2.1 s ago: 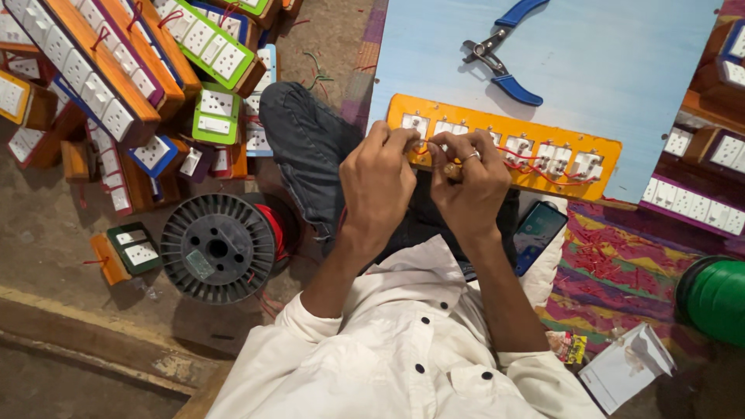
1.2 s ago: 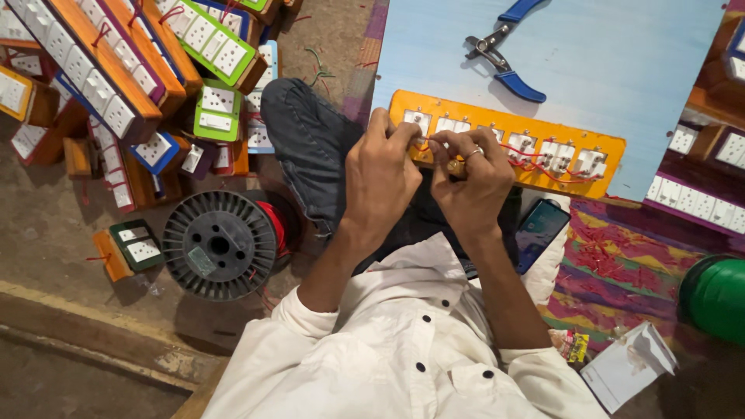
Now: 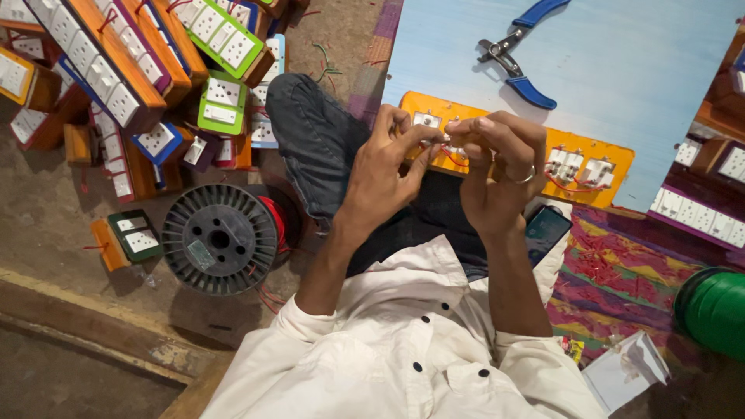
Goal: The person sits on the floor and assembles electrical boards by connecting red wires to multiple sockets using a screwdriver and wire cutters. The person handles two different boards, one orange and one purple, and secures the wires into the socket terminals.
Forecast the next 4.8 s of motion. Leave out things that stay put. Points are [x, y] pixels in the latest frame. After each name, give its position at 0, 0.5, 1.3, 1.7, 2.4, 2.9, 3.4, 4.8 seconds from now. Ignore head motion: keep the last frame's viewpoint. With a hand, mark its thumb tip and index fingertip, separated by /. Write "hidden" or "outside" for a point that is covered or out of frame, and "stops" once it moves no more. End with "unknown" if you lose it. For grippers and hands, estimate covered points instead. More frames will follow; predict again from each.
blue-handled wire cutters: [512, 52] [512, 52] [512, 52] [512, 52] [512, 52] [512, 52] [512, 52] [711, 115]
yellow-handled screwdriver: [480, 149] [464, 151] [456, 155] [461, 155] [471, 155] [370, 275] [616, 159] [505, 102]
long red wire from spool: hidden hidden [346, 209] [340, 215] [388, 202] [414, 195] [527, 206] [375, 230]
left hand: [435, 151]/[438, 134] [423, 146]/[434, 130] [429, 146]/[431, 132] [452, 151]/[436, 124] [439, 153]/[465, 133] [411, 217]/[415, 216] [529, 223]/[529, 185] [509, 181]/[535, 145]
right hand: [473, 136]/[484, 122] [455, 140]/[446, 129] [432, 151]/[436, 134] [453, 150]/[430, 130] [453, 155]/[475, 139] [351, 286]/[350, 277] [589, 148]/[584, 152] [703, 120]/[672, 121]

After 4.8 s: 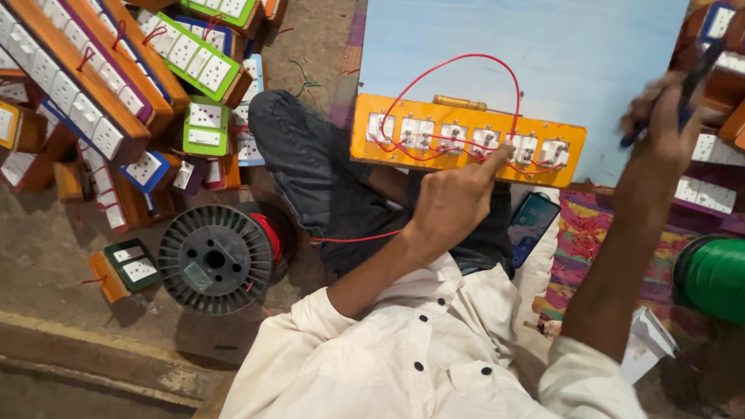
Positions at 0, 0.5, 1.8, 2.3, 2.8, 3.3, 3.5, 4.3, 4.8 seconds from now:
blue-handled wire cutters: [675, 95] [521, 204] [535, 208] [528, 215] [555, 117] [508, 62] stops
yellow-handled screwdriver: [468, 104] [468, 104] [468, 104] [468, 104] [468, 104] [461, 104] [524, 59] [578, 87] [577, 84]
long red wire from spool: [367, 237] [365, 246] [399, 284] [396, 275] stops
short red wire piece: hidden hidden [393, 44] [405, 54] [417, 38] [419, 68] [431, 64] [443, 59] [446, 62]
left hand: [490, 178]/[511, 140] [508, 174]/[501, 168] [488, 165]/[493, 154] [509, 187]/[508, 173] [496, 187]/[472, 173] [490, 165]/[500, 148] [489, 163]/[493, 152] [495, 156]/[504, 140] [491, 162]/[502, 146]
right hand: [672, 100]/[644, 103] [500, 207]/[508, 178] [514, 221]/[522, 197] [510, 195]/[524, 194] [531, 120]/[553, 99] [474, 99]/[475, 90] [529, 72]/[526, 74] [591, 95]/[558, 111] [588, 94]/[555, 110]

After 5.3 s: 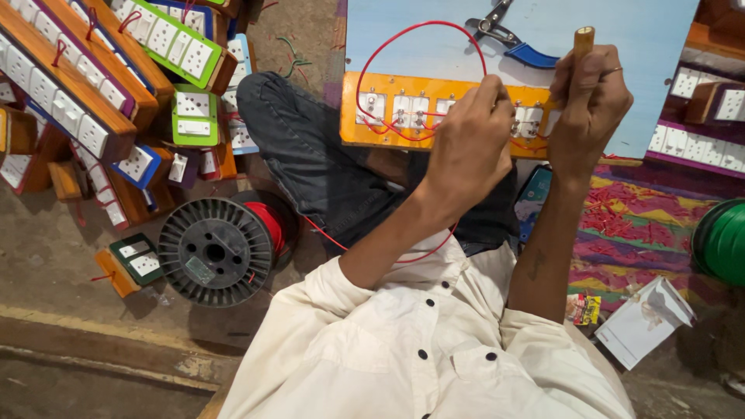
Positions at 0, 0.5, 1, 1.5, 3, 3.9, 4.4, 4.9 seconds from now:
orange socket panel: [459, 116] [459, 116] [459, 116] [459, 116] [459, 116] [459, 116] [459, 116] [438, 237]
yellow-handled screwdriver: [583, 49] [644, 65] [601, 115] [572, 132] [575, 123] [580, 134] [497, 72] [497, 72]
short red wire piece: [425, 23] [421, 13] [424, 23] [422, 23] [440, 23] [433, 25] [429, 137] [481, 264]
left hand: [499, 133]/[506, 115] [506, 124]/[524, 85] [523, 140]/[518, 113] [517, 135]/[515, 116] [533, 128]/[534, 108] [545, 142]/[566, 110] [458, 189]/[465, 191] [349, 179]/[477, 207]
right hand: [597, 58]/[560, 77] [624, 81]/[647, 61] [575, 103]/[635, 99] [551, 127]/[584, 116] [612, 135]/[611, 101] [567, 127]/[605, 122] [498, 95]/[489, 143] outside/[547, 402]

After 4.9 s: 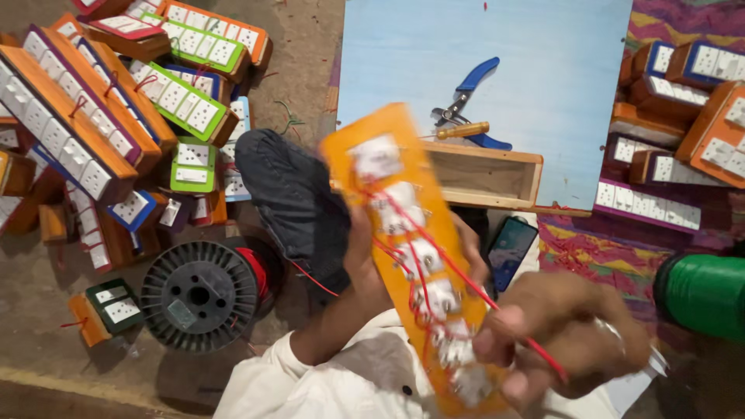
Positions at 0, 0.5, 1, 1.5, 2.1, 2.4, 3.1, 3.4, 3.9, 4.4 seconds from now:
orange socket panel: [419, 265] [453, 275] [463, 280] [433, 285] [605, 132] [472, 125] [454, 142] [450, 148] [457, 146] [427, 173]
short red wire piece: [454, 268] [470, 285] [478, 284] [435, 302] [511, 59] [430, 148] [425, 155] [423, 158] [419, 162] [410, 217]
left hand: [345, 213]/[450, 236] [380, 218]/[476, 235] [420, 260]/[473, 256] [394, 291]/[474, 222] [438, 184]/[457, 160] [434, 173]/[430, 163] [428, 172]/[432, 166] [426, 167]/[424, 157] [420, 203]/[401, 213] [407, 228]/[404, 237]
right hand: [515, 384]/[510, 374] [562, 318]/[564, 281] [511, 218]/[543, 181] [504, 221]/[538, 185] [524, 232]/[575, 188] [483, 209]/[503, 171] [457, 215]/[478, 175] [454, 219]/[473, 178] [473, 218]/[491, 172] [463, 219]/[460, 169]

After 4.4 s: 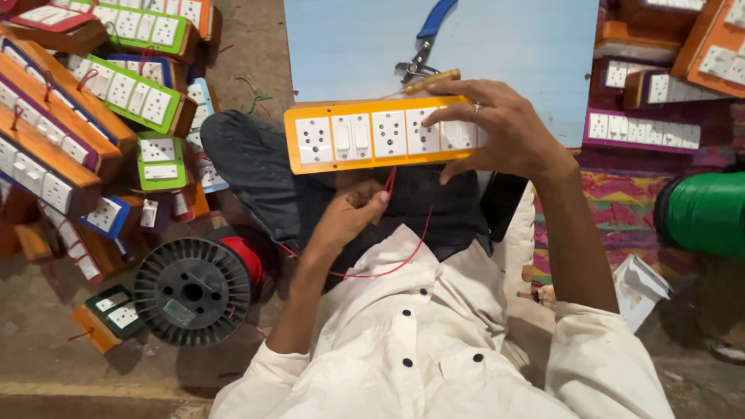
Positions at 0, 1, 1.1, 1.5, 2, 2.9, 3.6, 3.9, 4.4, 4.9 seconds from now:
orange socket panel: [396, 132] [419, 122] [424, 123] [446, 113] [446, 109] [447, 62] [165, 28] [92, 171] [109, 202] [171, 202]
wooden box of orange board: [396, 161] [428, 148] [437, 148] [459, 141] [453, 139] [467, 91] [210, 47] [133, 151] [148, 165] [210, 207]
purple socket board: [643, 130] [643, 130] [643, 130] [674, 125] [634, 155] [583, 164] [442, 87] [429, 89] stops
short red wire piece: [391, 180] [398, 188] [398, 188] [398, 188] [398, 188] [416, 130] hidden hidden hidden [236, 229]
left hand: [388, 193]/[387, 203] [405, 118]/[382, 95] [407, 116]/[386, 97] [412, 116]/[392, 94] [406, 113]/[386, 87] [455, 106]/[420, 42] [219, 120]/[140, 71] [146, 201]/[70, 199] [156, 216]/[86, 214] [230, 196]/[158, 162]
right hand: [444, 177]/[432, 121] [673, 124]/[651, 121] [644, 96]/[657, 98] [583, 126]/[599, 125] [588, 177]/[631, 183] [617, 213]/[652, 142] [474, 123]/[465, 105] [368, 192]/[369, 161] [635, 126]/[631, 146] [482, 109]/[507, 79]

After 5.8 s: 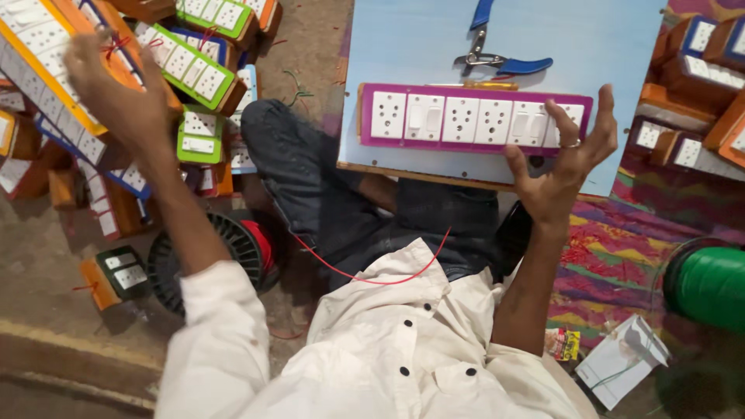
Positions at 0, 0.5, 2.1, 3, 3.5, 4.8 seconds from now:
orange socket panel: [47, 49] [101, 74] stops
wooden box of orange board: [99, 58] [136, 85] stops
purple socket board: [475, 121] [461, 141] [454, 148] stops
blue-handled wire cutters: [489, 54] [489, 54] hidden [494, 218] [493, 219] [494, 72]
long red wire from spool: [382, 283] [382, 283] [346, 274] [369, 211] [364, 214] [356, 239]
left hand: [146, 55]/[113, 37] [396, 167]/[368, 85] [449, 254]/[435, 241] [471, 192]/[468, 186] [475, 201]/[467, 188] [442, 174]/[450, 186]
right hand: [502, 145]/[548, 110] [516, 188]/[555, 138] unknown

